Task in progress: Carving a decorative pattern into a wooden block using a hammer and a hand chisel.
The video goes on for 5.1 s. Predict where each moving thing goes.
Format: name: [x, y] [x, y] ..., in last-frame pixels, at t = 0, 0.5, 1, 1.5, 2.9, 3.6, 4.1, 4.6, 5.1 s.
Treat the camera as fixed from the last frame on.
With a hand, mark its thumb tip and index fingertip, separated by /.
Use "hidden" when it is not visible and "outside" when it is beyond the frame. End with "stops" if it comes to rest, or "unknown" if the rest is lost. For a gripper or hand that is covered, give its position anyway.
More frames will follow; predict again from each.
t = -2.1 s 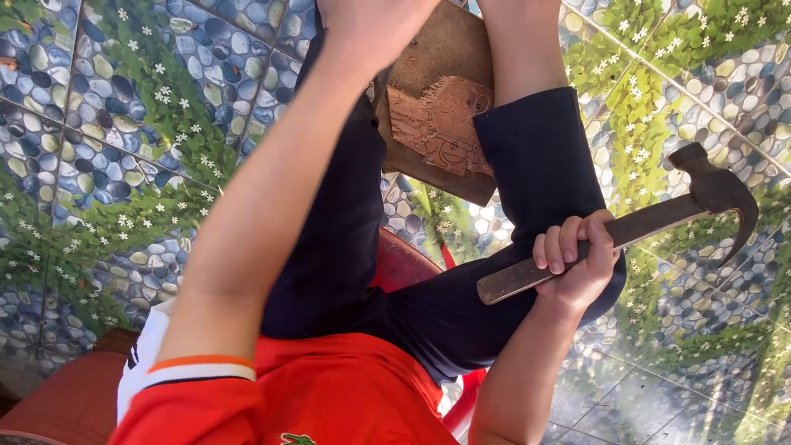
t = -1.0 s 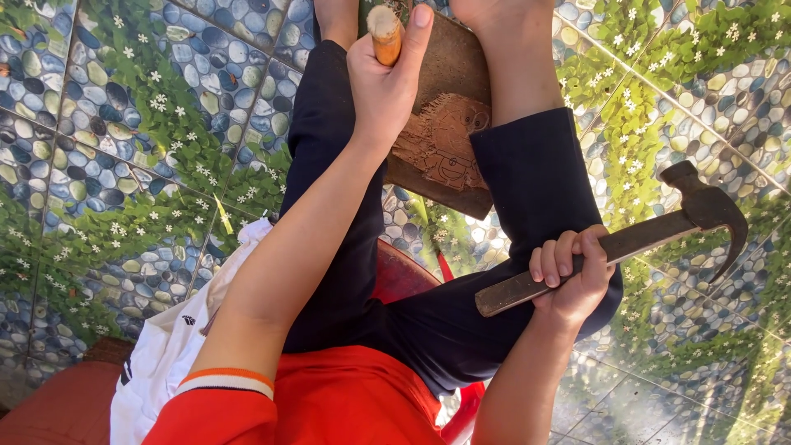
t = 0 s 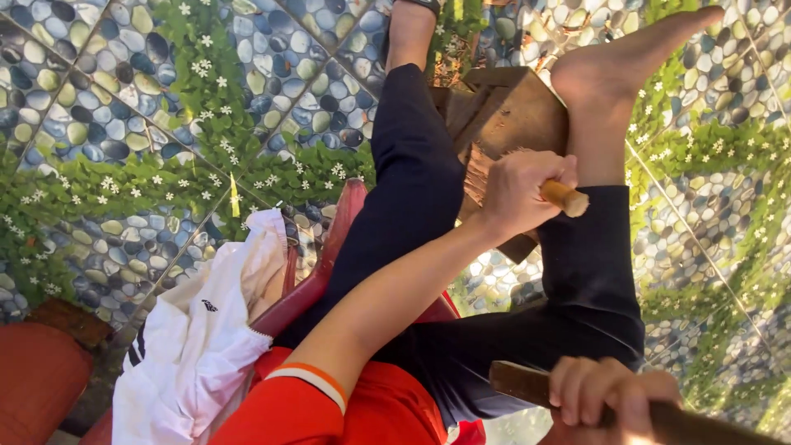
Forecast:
claw hammer with wooden handle: [674, 423] [612, 314] [626, 321] [585, 295] [685, 396] [693, 387] stops
chisel with wooden handle: [548, 192] [552, 194] [553, 192] [551, 196] [462, 127] [466, 134] [461, 129] [496, 154] [507, 38]
left hand: [568, 167]/[550, 195] [566, 175]/[559, 197] [571, 167]/[549, 193] [565, 170]/[550, 194] [456, 124]/[462, 118] [474, 123]/[478, 130] [472, 128]/[470, 134] [492, 150]/[493, 147] [501, 97]/[499, 63]
right hand: [590, 361]/[588, 407] [546, 303]/[553, 345] [543, 286]/[538, 316] [567, 305]/[553, 330] [660, 385]/[637, 391] [667, 380]/[647, 386] stops

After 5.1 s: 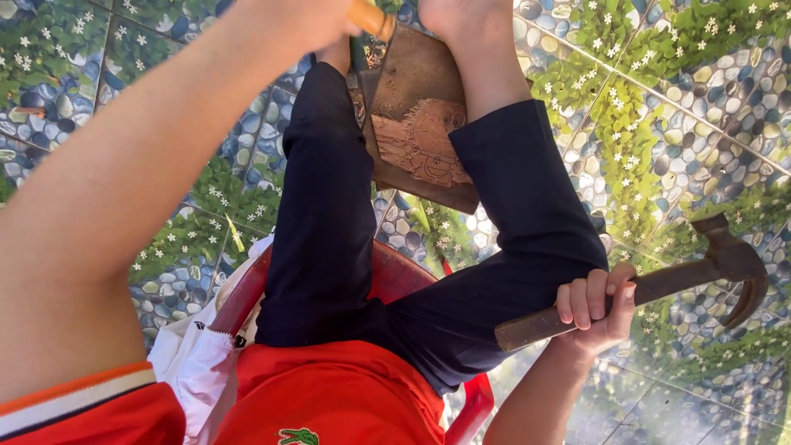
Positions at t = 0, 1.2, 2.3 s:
chisel with wooden handle: [352, 10] [376, 104] [381, 97]
left hand: [373, 64]/[361, 34] [382, 121]/[378, 114] [390, 108]/[387, 96]

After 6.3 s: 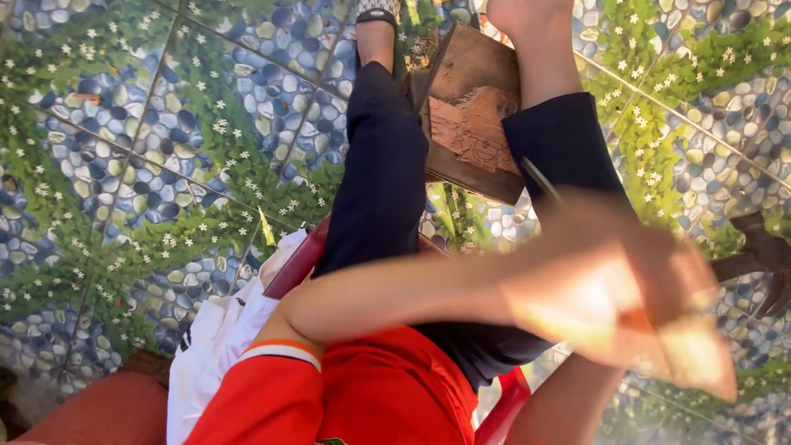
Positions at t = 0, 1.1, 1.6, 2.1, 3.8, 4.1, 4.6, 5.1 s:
claw hammer with wooden handle: [729, 266] [691, 259] [638, 236] [573, 209] [575, 235] [664, 261] [522, 207] [551, 231]
chisel with wooden handle: [581, 235] [446, 25] [497, 99] [502, 135] [488, 134] [494, 123] [496, 129] [492, 134]
left hand: [783, 340]/[676, 303] [480, 3]/[454, 39] [532, 77]/[498, 106] [532, 115]/[501, 138] [512, 116]/[490, 127] [522, 113]/[492, 125] [513, 117]/[490, 127] [518, 119]/[489, 130]
right hand: [678, 270]/[661, 293] [674, 260]/[653, 273] [590, 237]/[580, 255] [524, 218]/[517, 236] [516, 222]/[513, 248] [481, 210]/[481, 232] [500, 219]/[501, 243] [503, 215]/[501, 238]

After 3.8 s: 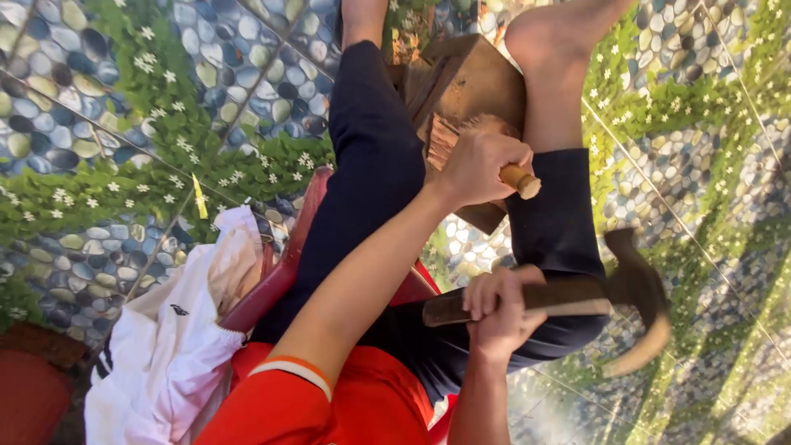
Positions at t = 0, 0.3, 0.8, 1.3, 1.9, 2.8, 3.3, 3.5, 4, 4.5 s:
claw hammer with wooden handle: [569, 298] [648, 350] [522, 256] [547, 288] [612, 286] [626, 272] [626, 272] [622, 272] [623, 267] [619, 266]
chisel with wooden handle: [504, 171] [513, 160] [512, 166] [506, 168] [497, 152] [486, 174] [466, 171] [464, 172] [515, 160] hidden
left hand: [533, 158]/[510, 166] [543, 158]/[511, 163] [533, 158]/[509, 164] [536, 161]/[504, 163] [532, 145]/[500, 162] [515, 172]/[494, 186] [503, 185]/[479, 193] [506, 194]/[479, 195] [563, 140]/[518, 156] [571, 25]/[525, 62]
right hand: [514, 270]/[505, 293] [479, 247]/[476, 270] [499, 263]/[494, 286] [502, 258]/[495, 281] [565, 266]/[555, 281] [592, 258]/[580, 272] [588, 258]/[578, 272] [587, 260]/[578, 273] [581, 251]/[575, 272] [580, 250]/[574, 270]

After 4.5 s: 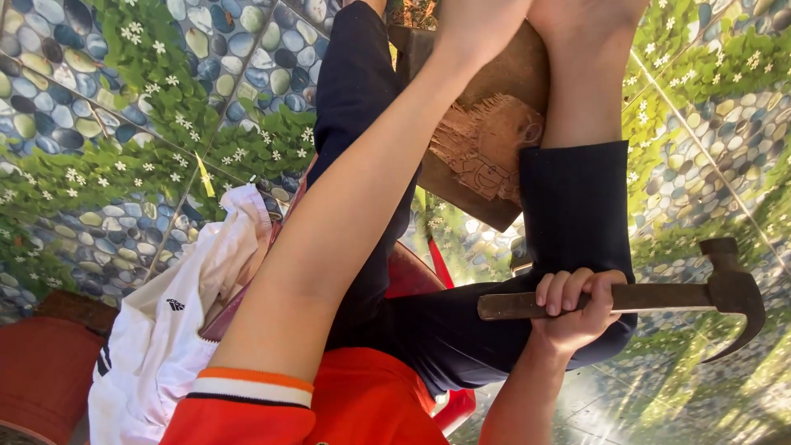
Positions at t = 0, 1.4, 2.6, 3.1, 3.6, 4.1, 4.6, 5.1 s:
claw hammer with wooden handle: [643, 298] [656, 296] [676, 394] [646, 376] [652, 383] [606, 326] [612, 344] [568, 312]
chisel with wooden handle: hidden [549, 62] [549, 145] [517, 180] [547, 177] [562, 166] [553, 176] [535, 181]
left hand: [591, 18]/[531, 61] [606, 58]/[541, 97] [570, 146]/[560, 159] [553, 191]/[546, 194] [577, 188]/[572, 192] [588, 164]/[576, 172] [584, 176]/[572, 187] [562, 173]/[549, 199]
right hand: [597, 274]/[587, 298] [601, 273]/[591, 297] [574, 329]/[566, 353] [576, 336]/[563, 353] [593, 341]/[576, 361] [557, 314]/[541, 349] [527, 294]/[521, 321] [517, 283]/[511, 312]

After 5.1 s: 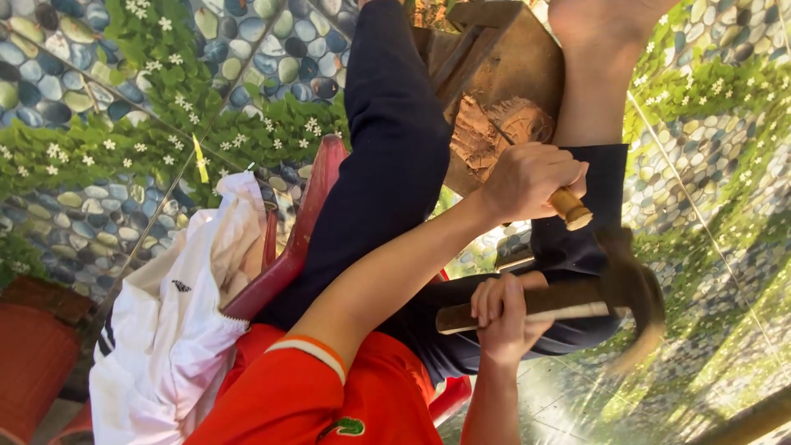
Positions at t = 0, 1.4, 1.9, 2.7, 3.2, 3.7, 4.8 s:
claw hammer with wooden handle: [569, 298] [563, 299] [578, 319] [626, 358] [636, 328] [694, 327] [680, 319]
chisel with wooden handle: [544, 179] [541, 187] [540, 181] [533, 173] [527, 185] [514, 190] [548, 176]
left hand: [568, 173]/[556, 195] [579, 168]/[558, 191] [586, 173]/[552, 192] [562, 175]/[556, 188] [562, 182]/[543, 197] [541, 194]/[530, 208] [608, 195]/[567, 184]
right hand: [523, 272]/[516, 299] [554, 302]/[531, 312] [506, 280]/[495, 300] [562, 319]/[551, 354] [586, 297]/[577, 328] [641, 292]/[627, 323] [621, 290]/[613, 314]

